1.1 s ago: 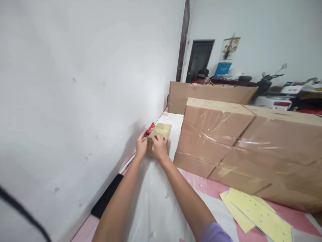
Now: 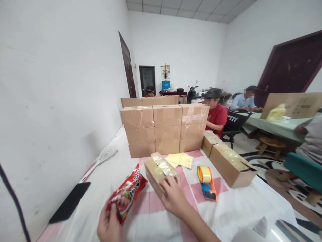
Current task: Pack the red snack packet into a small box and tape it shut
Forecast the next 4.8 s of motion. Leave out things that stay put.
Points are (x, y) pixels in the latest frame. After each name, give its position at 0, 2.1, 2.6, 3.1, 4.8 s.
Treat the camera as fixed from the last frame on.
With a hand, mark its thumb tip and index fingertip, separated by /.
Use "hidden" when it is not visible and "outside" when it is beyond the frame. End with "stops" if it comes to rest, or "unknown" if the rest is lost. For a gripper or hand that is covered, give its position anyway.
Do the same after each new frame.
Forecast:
red snack packet: (127, 195) hidden hidden (173, 188) (180, 197)
small cardboard box: (161, 175) (166, 181) (163, 187) (160, 195) (161, 181)
right hand: (165, 195)/(159, 187) (167, 214)/(164, 184) (166, 197)/(167, 171) (170, 183)/(171, 162) (174, 180)/(172, 162)

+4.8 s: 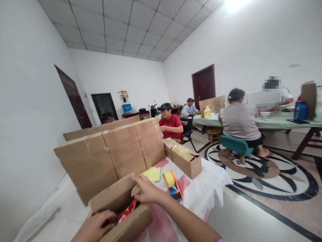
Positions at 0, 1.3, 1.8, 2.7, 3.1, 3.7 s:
red snack packet: (126, 212) (107, 199) (107, 199) (107, 199) (107, 199) hidden
small cardboard box: (121, 212) (111, 228) (114, 224) (116, 218) (117, 219) (121, 222)
right hand: (135, 202)/(131, 182) (133, 206)/(135, 189) (133, 189)/(138, 194) (140, 193)/(135, 183) (137, 199)/(137, 186) (170, 180)/(173, 176)

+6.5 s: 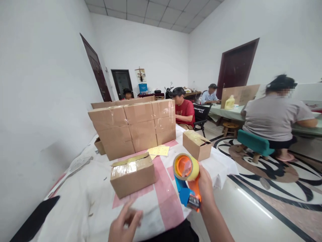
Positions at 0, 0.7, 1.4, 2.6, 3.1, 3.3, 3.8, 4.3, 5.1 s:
orange and blue tape dispenser: (188, 180) (169, 192) (174, 171) (171, 177) (170, 174) (166, 178) (166, 178) (170, 165) (170, 163)
strip of clear tape: hidden hidden hidden hidden hidden hidden (143, 175) (132, 168) (135, 171)
left hand: (141, 206)/(135, 191) (169, 187)/(158, 163) (157, 177)/(151, 168) unknown
right hand: (195, 163)/(190, 166) (176, 171)/(171, 176) (180, 159)/(177, 162) (176, 162)/(171, 170) (171, 160)/(167, 164) (168, 164)/(165, 167) (166, 163)/(164, 167) (172, 153)/(173, 155) (140, 172)/(145, 177)

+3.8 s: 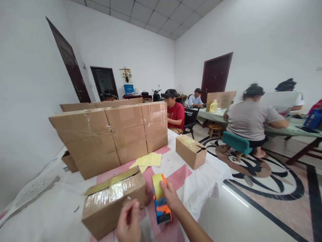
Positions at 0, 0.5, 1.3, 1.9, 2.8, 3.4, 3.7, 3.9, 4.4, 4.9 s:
small cardboard box: (113, 200) (113, 200) (113, 200) (113, 200) (114, 201) (116, 203) (121, 198) (116, 202) (189, 183) (211, 167)
orange and blue tape dispenser: (162, 198) (164, 178) (165, 175) stops
strip of clear tape: (132, 200) (117, 195) (121, 205) (109, 181) (110, 187) (115, 186) (119, 182) (114, 187) (189, 170) (213, 158)
left hand: (136, 203)/(135, 202) (122, 191)/(117, 189) (121, 201)/(104, 212) (88, 193)/(86, 203) (113, 203)/(113, 185) (114, 205)/(123, 193) (121, 203)/(127, 189) (116, 211)/(124, 197) (169, 202)/(174, 202) (156, 199)/(158, 204)
right hand: (162, 179)/(158, 183) (166, 164)/(168, 165) (129, 204)/(136, 211) (131, 167)/(129, 168) (116, 195)/(113, 189) (125, 194)/(124, 178) (135, 203)/(137, 162) (136, 216)/(136, 168) (204, 213)/(210, 181) (214, 174)/(223, 164)

